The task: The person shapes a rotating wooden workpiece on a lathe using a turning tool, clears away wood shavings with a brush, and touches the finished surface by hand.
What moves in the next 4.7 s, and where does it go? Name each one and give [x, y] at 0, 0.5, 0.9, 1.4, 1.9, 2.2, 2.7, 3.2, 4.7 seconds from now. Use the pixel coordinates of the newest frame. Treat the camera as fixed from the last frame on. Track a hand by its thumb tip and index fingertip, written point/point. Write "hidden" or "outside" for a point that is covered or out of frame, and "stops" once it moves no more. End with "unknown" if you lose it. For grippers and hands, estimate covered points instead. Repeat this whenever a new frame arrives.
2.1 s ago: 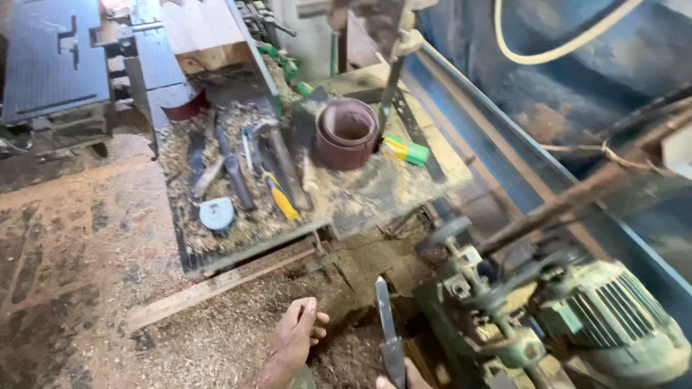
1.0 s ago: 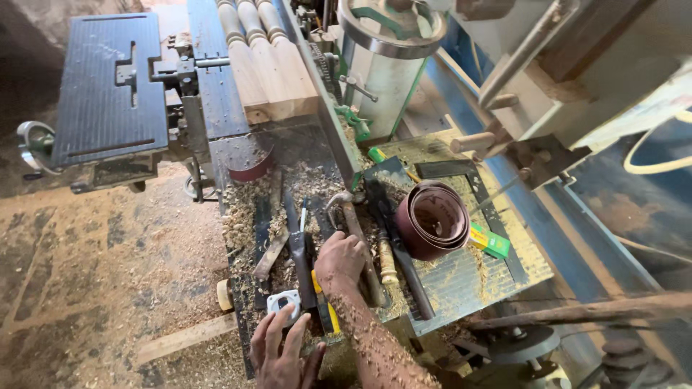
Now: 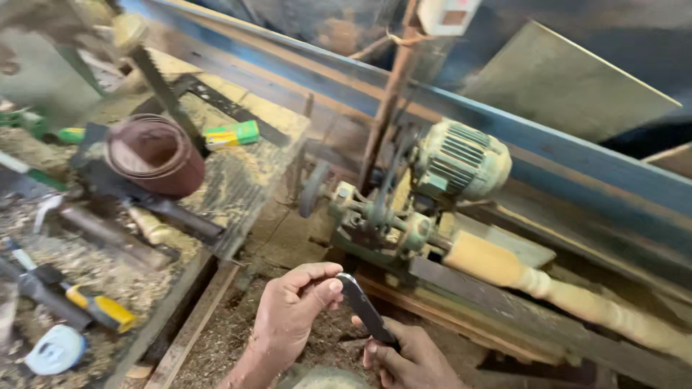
flat dark round-nosed turning chisel: [375, 324] outside outside outside outside outside outside outside outside
left hand: [335, 283]/[340, 270] [517, 368]/outside outside [568, 381]/outside [569, 376]/outside [568, 375]/outside [569, 372]/outside stops
right hand: [369, 344]/[358, 330] outside outside outside outside outside outside outside outside

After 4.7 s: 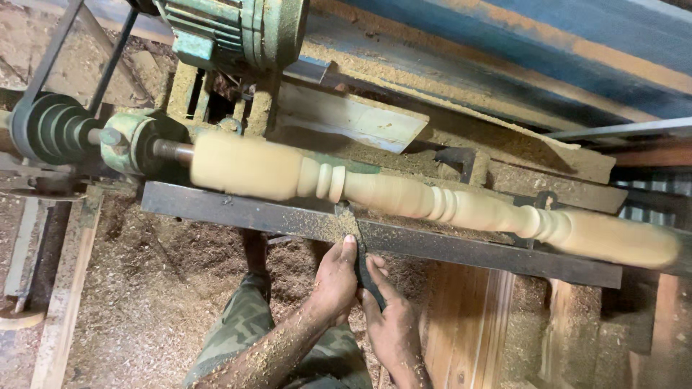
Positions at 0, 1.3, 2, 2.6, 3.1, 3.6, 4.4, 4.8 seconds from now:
flat dark round-nosed turning chisel: [368, 281] [376, 285] [378, 282] [378, 278] [379, 277] [381, 273] [360, 288] [360, 287]
left hand: [348, 238]/[367, 251] [361, 245]/[378, 256] [359, 242]/[384, 255] [358, 239]/[381, 250] [356, 237]/[380, 248] [356, 235]/[381, 245] [354, 245]/[368, 257] [357, 242]/[370, 256]
right hand: [363, 293]/[369, 258] [371, 308]/[386, 267] [375, 301]/[382, 262] [378, 297]/[382, 256] [376, 294]/[380, 255] [380, 290]/[383, 253] [353, 308]/[370, 273] [355, 310]/[370, 269]

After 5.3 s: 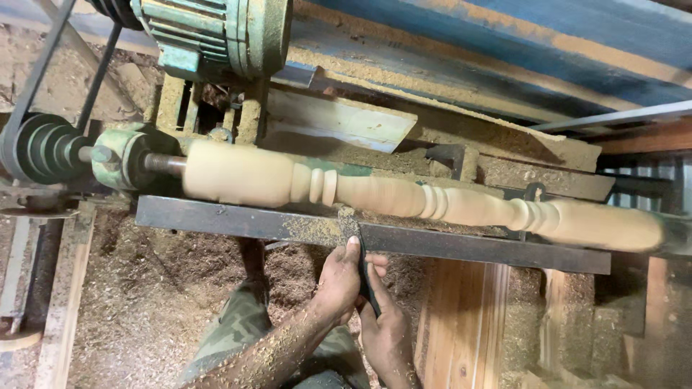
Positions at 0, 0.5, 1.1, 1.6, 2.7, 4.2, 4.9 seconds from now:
flat dark round-nosed turning chisel: [364, 283] [366, 281] [370, 279] [368, 278] [514, 309] [519, 308] [526, 307]
left hand: [351, 239]/[371, 251] [348, 237]/[370, 247] [346, 236]/[368, 244] [345, 235]/[369, 247] [517, 271]/[527, 283] [521, 264]/[527, 280] [515, 264]/[525, 278]
right hand: [363, 304]/[373, 263] [366, 300]/[370, 257] [367, 294]/[370, 257] [368, 295]/[368, 253] [507, 331]/[518, 297] [513, 322]/[513, 295] [526, 323]/[528, 291]

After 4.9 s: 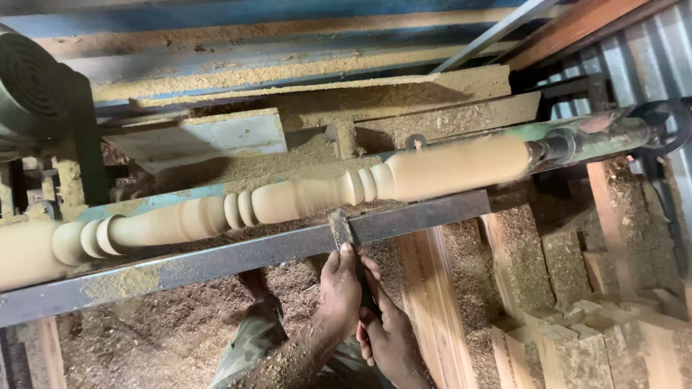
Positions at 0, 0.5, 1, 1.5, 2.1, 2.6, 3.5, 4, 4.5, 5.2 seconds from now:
flat dark round-nosed turning chisel: [364, 292] [357, 294] [349, 289] [343, 288] [342, 292] [344, 291] [347, 290] [352, 292] stops
right hand: [361, 312]/[370, 271] [351, 314]/[362, 274] [342, 313]/[357, 277] [332, 305]/[347, 274] [333, 311]/[341, 279] [331, 311]/[346, 274] [337, 312]/[355, 279] [346, 316]/[355, 283] [346, 310]/[358, 275] [350, 314]/[358, 281]

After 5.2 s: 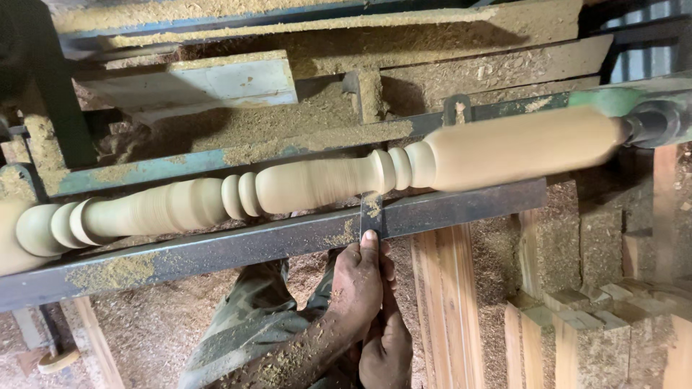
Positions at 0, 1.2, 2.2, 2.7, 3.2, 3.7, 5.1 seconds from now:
flat dark round-nosed turning chisel: [376, 286] [387, 287] [355, 292] [357, 288] [364, 287] [363, 286] [365, 277]
left hand: [369, 234]/[387, 258] [371, 236]/[389, 262] [354, 236]/[379, 261] [357, 239]/[381, 262] [363, 238]/[382, 261] [361, 235]/[380, 261] [366, 226]/[382, 252]
right hand: [372, 313]/[382, 276] [382, 311]/[390, 267] [345, 312]/[365, 269] [341, 310]/[362, 272] [353, 312]/[368, 273] [353, 322]/[365, 279] [357, 316]/[372, 273]

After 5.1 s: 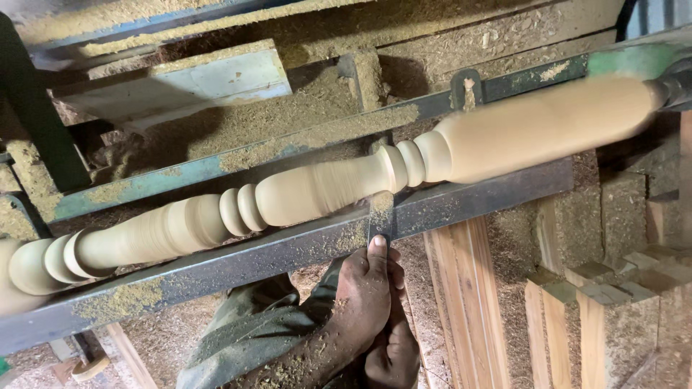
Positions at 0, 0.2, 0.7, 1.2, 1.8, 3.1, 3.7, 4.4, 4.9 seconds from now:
flat dark round-nosed turning chisel: [382, 290] [379, 291] [386, 298] [393, 301] [416, 306] [365, 325] [390, 319] [350, 309] [246, 325]
left hand: [379, 239]/[399, 264] [376, 240]/[396, 264] [379, 247]/[401, 270] [379, 248]/[401, 279] [374, 249]/[401, 261] [363, 246]/[394, 273] [372, 251]/[399, 266] [322, 255]/[356, 271] [151, 381]/[183, 362]
right hand: [376, 328]/[388, 283] [376, 326]/[388, 284] [378, 329]/[390, 284] [393, 333]/[400, 275] [419, 337]/[401, 270] [357, 352]/[379, 287] [385, 343]/[399, 286] [351, 346]/[360, 287] [274, 364]/[256, 309]

